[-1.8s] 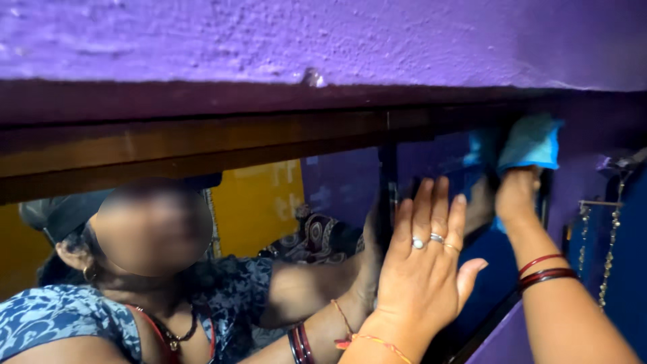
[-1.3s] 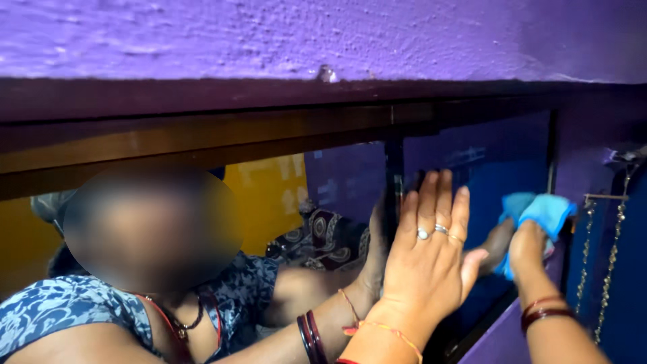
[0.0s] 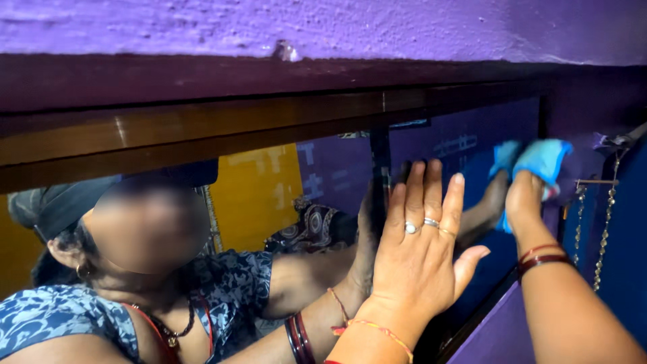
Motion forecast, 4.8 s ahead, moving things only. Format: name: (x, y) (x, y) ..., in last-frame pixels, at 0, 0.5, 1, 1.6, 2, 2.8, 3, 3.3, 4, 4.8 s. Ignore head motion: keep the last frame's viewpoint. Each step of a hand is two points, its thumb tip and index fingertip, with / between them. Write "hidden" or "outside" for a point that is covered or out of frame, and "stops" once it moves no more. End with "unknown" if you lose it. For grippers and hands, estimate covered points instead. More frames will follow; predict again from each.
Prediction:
blue cleaning cloth: (540, 165) (483, 260) (483, 136) (560, 113) (538, 215) (477, 202) (516, 178) (482, 115) (423, 343) (496, 260)
left hand: (486, 250)/(451, 173) (498, 262)/(457, 175) (481, 257)/(438, 171) (453, 249)/(425, 166) (450, 248)/(422, 166) (497, 284)/(440, 177) (498, 288)/(440, 178) (508, 286)/(449, 171) (500, 283)/(458, 176) (486, 264)/(447, 179)
right hand: (528, 164)/(530, 158) (448, 276)/(448, 266) (450, 167)/(455, 135) (520, 152)/(529, 145) (525, 213)/(529, 217) (471, 214)/(448, 185) (491, 178)/(498, 167) (460, 148)/(462, 124) (397, 351)/(396, 312) (447, 259)/(449, 245)

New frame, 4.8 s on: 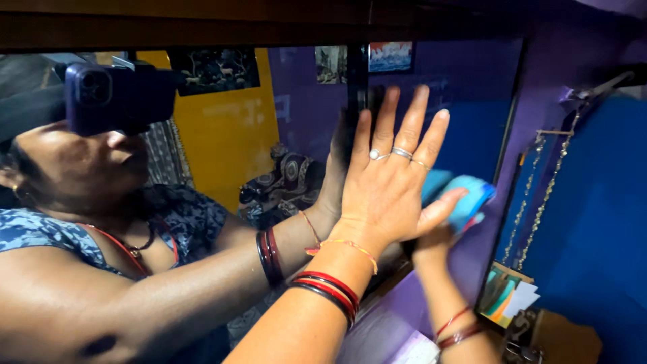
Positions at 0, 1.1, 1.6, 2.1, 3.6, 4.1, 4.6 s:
blue cleaning cloth: (466, 200) (475, 200) (407, 281) (429, 255) (387, 286) (441, 60) (458, 198)
left hand: (461, 191)/(437, 112) (455, 185)/(443, 116) (459, 183)/(445, 123) (462, 182)/(446, 127) (489, 205)/(454, 104) (499, 218)/(457, 103) (465, 194)/(445, 121)
right hand: (423, 198)/(426, 187) (449, 203)/(438, 202) (410, 283)/(402, 267) (462, 232)/(449, 215) (391, 265)/(407, 235) (507, 206)/(462, 103) (435, 192)/(452, 177)

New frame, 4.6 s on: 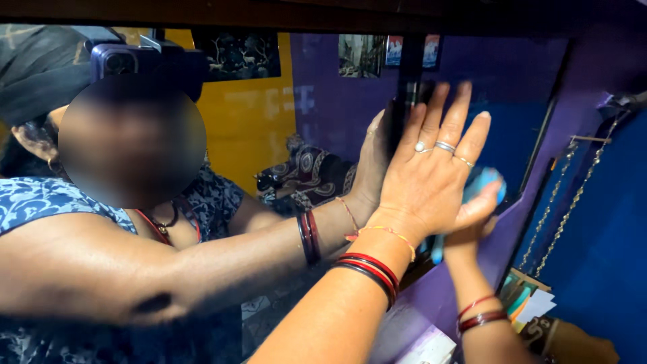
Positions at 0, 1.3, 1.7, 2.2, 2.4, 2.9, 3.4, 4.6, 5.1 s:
blue cleaning cloth: (479, 194) (461, 226) (471, 93) (512, 133) (497, 189) (498, 150) (498, 96) (489, 200) (491, 198)
left hand: (494, 186)/(479, 114) (499, 181)/(471, 106) (509, 189)/(476, 98) (465, 171)/(465, 112) (464, 171)/(465, 112) (486, 171)/(478, 107) (473, 171)/(470, 120) (474, 165)/(464, 128) (479, 166)/(471, 131)
right hand: (457, 187)/(474, 173) (449, 209)/(472, 195) (493, 153)/(472, 96) (522, 114)/(534, 106) (505, 178)/(513, 172) (416, 223)/(437, 196) (496, 88)/(518, 61) (485, 200)/(495, 194) (395, 234)/(429, 209)

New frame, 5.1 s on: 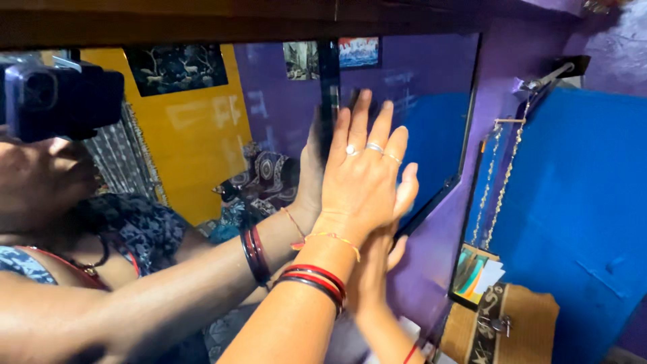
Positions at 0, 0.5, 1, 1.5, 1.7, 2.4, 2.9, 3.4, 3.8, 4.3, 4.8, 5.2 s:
blue cleaning cloth: (439, 192) (440, 190) (424, 89) (385, 176) (340, 166) (322, 98) (250, 234) (322, 225) (331, 229) (357, 240) (387, 241) (425, 243)
reflective sliding window pane: (172, 202) (172, 202) (172, 202) (172, 202) (172, 202) (172, 202) (172, 202) (172, 202) (202, 226) (246, 220) (313, 192) (364, 170)
left hand: (410, 170)/(398, 136) (407, 174)/(395, 124) (455, 193)/(424, 111) (301, 274)/(279, 217) (276, 297)/(247, 236) outside/(89, 322) (177, 351)/(28, 329) (224, 314)/(56, 314) (191, 326)/outside (236, 308)/(84, 319) (313, 259)/(197, 243) (397, 239)/(316, 198)
right hand: (347, 242)/(376, 213) (424, 193)/(446, 184) (365, 149)/(402, 104) (359, 199)/(386, 169) (307, 214)/(329, 171) (284, 152)/(297, 122) (232, 297)/(239, 249) (298, 269)/(318, 229) (323, 259)/(331, 235) (354, 259)/(366, 232) (384, 254)/(398, 225) (416, 265)/(425, 237)

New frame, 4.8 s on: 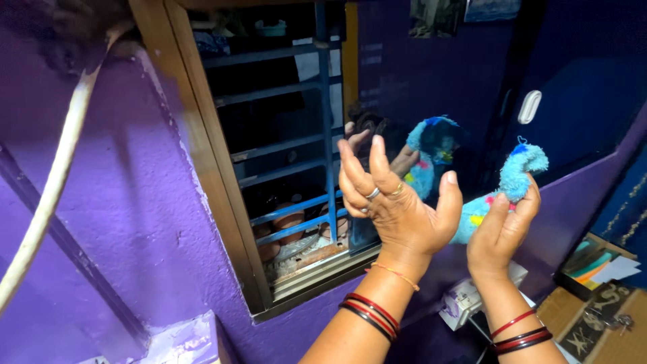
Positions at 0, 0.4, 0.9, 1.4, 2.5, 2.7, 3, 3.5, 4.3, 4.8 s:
blue cleaning cloth: (508, 187) (549, 195) (543, 241) (502, 244) (422, 164) (424, 174) (411, 161) (387, 155) (420, 172) (393, 200)
reflective sliding window pane: (460, 121) (507, 114) (530, 115) (544, 116) hidden hidden hidden hidden hidden hidden
left hand: (449, 174)/(376, 139) (525, 178)/(459, 128) (564, 184)/(510, 136) (558, 175)/(530, 142) (377, 180)/(348, 147) (370, 181)/(347, 143) (371, 186)/(349, 146) (364, 187)/(353, 145) (382, 185)/(352, 148) (383, 187)/(355, 151)
right hand: (502, 197)/(523, 175) (534, 213)/(551, 189) (547, 240)/(562, 217) (514, 236)/(528, 212) (377, 152)/(371, 120) (372, 153)/(362, 124) (417, 141)/(406, 112) (383, 180)/(370, 153) (412, 165)/(409, 134) (394, 197)/(387, 182)

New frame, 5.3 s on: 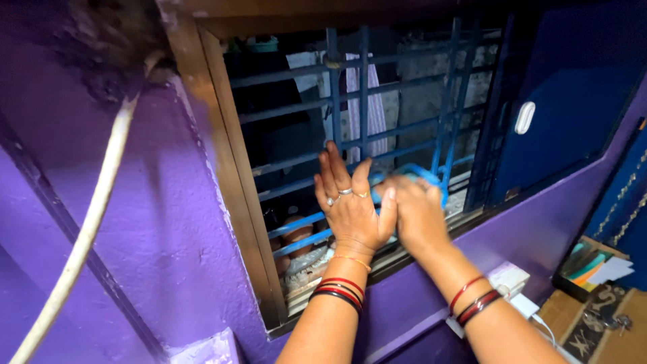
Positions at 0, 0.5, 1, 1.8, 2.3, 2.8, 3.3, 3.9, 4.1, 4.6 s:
blue cleaning cloth: (417, 183) (404, 187) (387, 200) (404, 205) (402, 207) (400, 209) (405, 200) (413, 187) (387, 156) (359, 114)
left hand: (393, 189)/(368, 159) (392, 189)/(370, 160) (390, 190)/(368, 162) (392, 190)/(370, 163) (392, 188)/(370, 161) (391, 189)/(371, 163) (391, 190)/(370, 163) (385, 193)/(359, 160) (375, 200)/(344, 164) (369, 202)/(335, 167)
right hand: (389, 200)/(380, 188) (378, 206)/(371, 193) (382, 217)/(379, 201) (410, 216)/(409, 211) (392, 224)/(392, 216) (382, 227)/(381, 226) (385, 221)/(388, 220) (421, 198)/(425, 176) (390, 159)/(394, 138) (363, 110)/(375, 109)

